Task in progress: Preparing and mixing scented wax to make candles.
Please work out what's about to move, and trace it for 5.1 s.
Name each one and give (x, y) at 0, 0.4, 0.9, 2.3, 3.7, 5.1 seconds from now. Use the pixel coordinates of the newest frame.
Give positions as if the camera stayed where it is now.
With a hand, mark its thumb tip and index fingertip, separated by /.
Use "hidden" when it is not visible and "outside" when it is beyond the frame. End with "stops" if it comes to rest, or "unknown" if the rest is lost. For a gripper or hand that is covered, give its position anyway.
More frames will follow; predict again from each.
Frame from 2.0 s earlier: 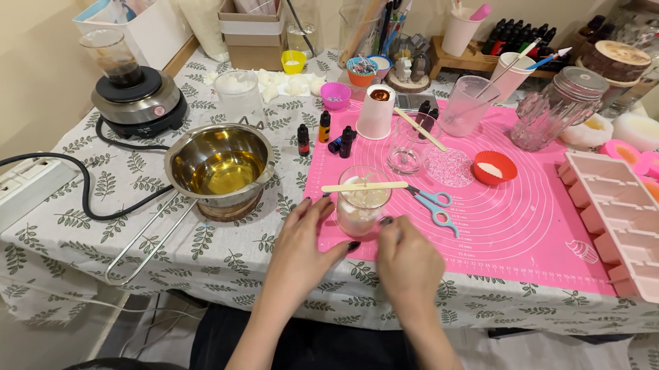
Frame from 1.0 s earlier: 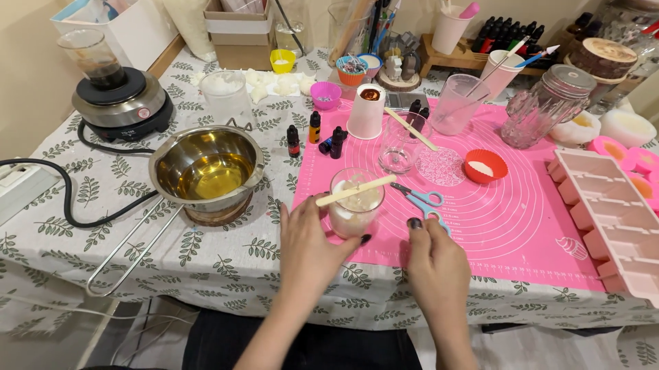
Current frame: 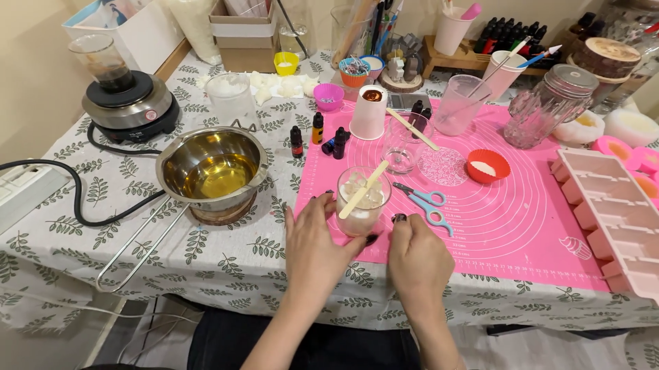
glass of white wax with wooden wick stick: (361, 202) (360, 201) (365, 198) (373, 199) (386, 194) (386, 200)
left hand: (367, 237)/(327, 197) (368, 235)/(322, 185) (369, 235)/(326, 181) (379, 235)/(330, 189) (393, 226)/(348, 174) (388, 236)/(335, 171)
right hand: (399, 223)/(399, 235) (396, 227)/(397, 238) (400, 224)/(400, 235) (407, 219)/(407, 231) (410, 218)/(409, 230) (417, 223)/(416, 235)

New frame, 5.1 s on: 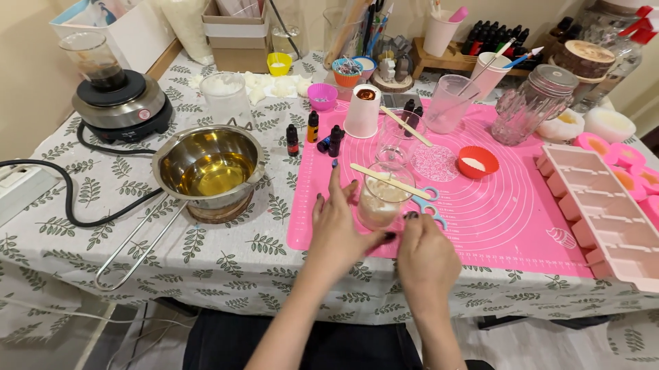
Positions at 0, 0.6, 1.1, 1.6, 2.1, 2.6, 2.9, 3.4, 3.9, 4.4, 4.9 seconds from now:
left hand: (387, 232)/(335, 169) (394, 227)/(345, 172) (397, 225)/(348, 168) (400, 225)/(350, 171) (399, 226)/(352, 169) (396, 227)/(350, 172) (391, 231)/(348, 165) (389, 232)/(341, 167) (397, 225)/(347, 170) stops

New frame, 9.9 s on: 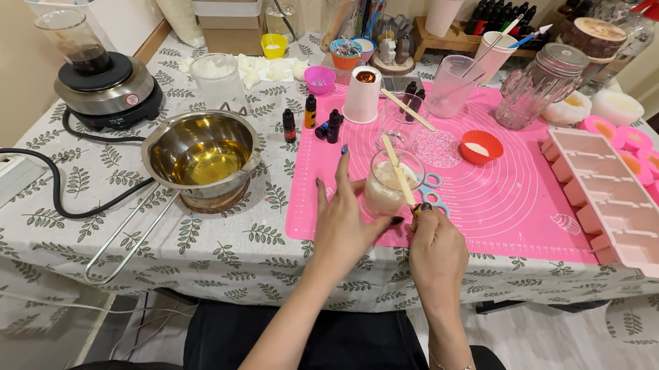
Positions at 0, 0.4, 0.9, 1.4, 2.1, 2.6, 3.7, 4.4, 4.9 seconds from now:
left hand: (400, 217)/(346, 153) (401, 217)/(350, 158) (402, 220)/(350, 156) (406, 219)/(351, 154) (408, 217)/(350, 153) (405, 216)/(355, 158) (407, 219)/(357, 161) (393, 220)/(354, 156) (408, 215)/(360, 167)

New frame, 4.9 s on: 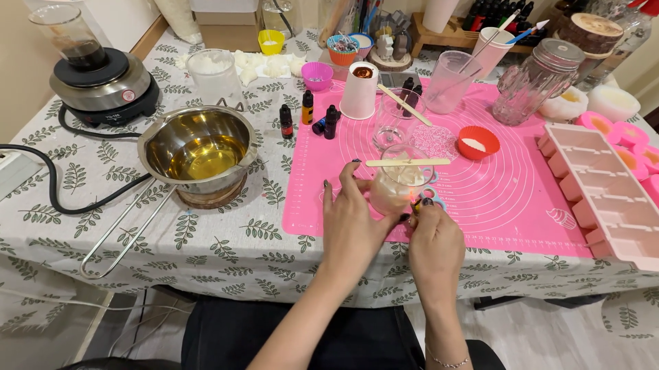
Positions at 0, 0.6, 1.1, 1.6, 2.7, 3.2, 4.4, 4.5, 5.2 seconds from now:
glass of white wax with wooden wick stick: (399, 182) (392, 181) (399, 181) (396, 181) (397, 181) (389, 185) (391, 183) (389, 183) (381, 181)
yellow-tipped lighter: (419, 207) (422, 206) (419, 207) (422, 206) (420, 207) (421, 207) (418, 209) (418, 207) (448, 215)
left hand: (404, 210)/(356, 163) (384, 219)/(347, 150) (407, 214)/(357, 161) (401, 215)/(348, 155) (408, 212)/(351, 161) (389, 223)/(344, 155) (396, 215)/(344, 159) (391, 217)/(341, 156) (387, 220)/(349, 163)
right hand: (430, 207)/(417, 223) (434, 206)/(419, 226) (430, 209)/(417, 227) (434, 207)/(418, 225) (430, 208)/(416, 225) (433, 208)/(418, 226) (430, 208)/(417, 225) (431, 208)/(416, 226) (463, 210)/(434, 221)

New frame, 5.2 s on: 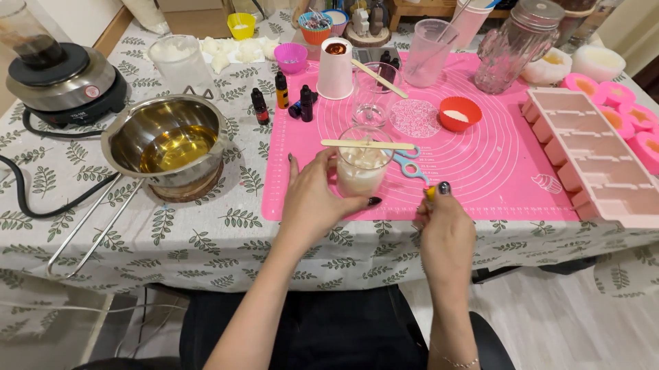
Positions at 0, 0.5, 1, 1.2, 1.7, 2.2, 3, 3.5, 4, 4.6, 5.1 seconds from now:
glass of white wax with wooden wick stick: (361, 164) (358, 140) (341, 30) (341, 44) (339, 133) (322, 172) (311, 155) stops
yellow-tipped lighter: (431, 194) (483, 197) (466, 185) (462, 185) (471, 181) (490, 178) hidden hidden hidden hidden hidden
left hand: (371, 203)/(330, 148) (362, 185)/(340, 139) (358, 121)/(329, 61) (357, 131)/(324, 74) (358, 180)/(318, 134) (337, 205)/(299, 170) unknown
right hand: (446, 188)/(418, 201) (460, 200)/(466, 196) (446, 186)/(454, 186) (443, 188)/(451, 188) (465, 189)/(469, 180) (495, 192)/(504, 176) (376, 150)/(369, 123) unknown

